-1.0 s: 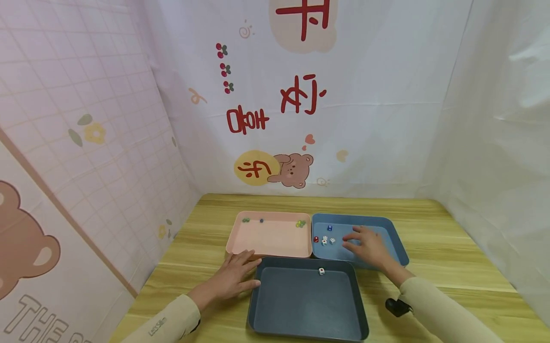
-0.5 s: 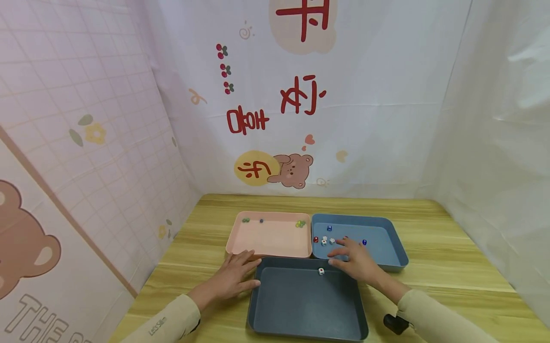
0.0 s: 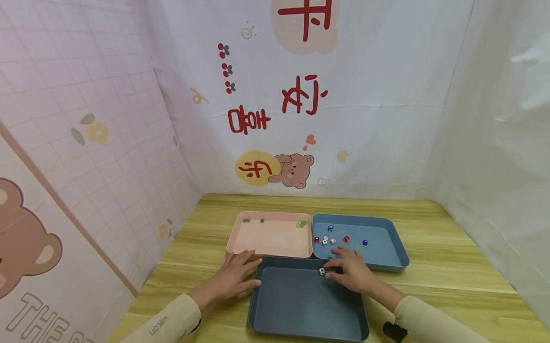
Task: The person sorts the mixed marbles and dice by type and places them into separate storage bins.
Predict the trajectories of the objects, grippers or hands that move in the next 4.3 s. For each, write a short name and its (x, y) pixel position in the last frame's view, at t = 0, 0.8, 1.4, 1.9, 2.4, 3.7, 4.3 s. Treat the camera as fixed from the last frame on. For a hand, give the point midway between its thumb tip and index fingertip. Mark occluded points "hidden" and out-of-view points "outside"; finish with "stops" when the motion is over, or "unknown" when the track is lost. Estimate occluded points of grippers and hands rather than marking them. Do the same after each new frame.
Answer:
white die: (322, 272) (323, 275) (323, 275) (322, 271) (332, 257) (344, 251) (354, 242)
right hand: (327, 275) (325, 277) (326, 280) (324, 275) (333, 262) (346, 255) (355, 246)

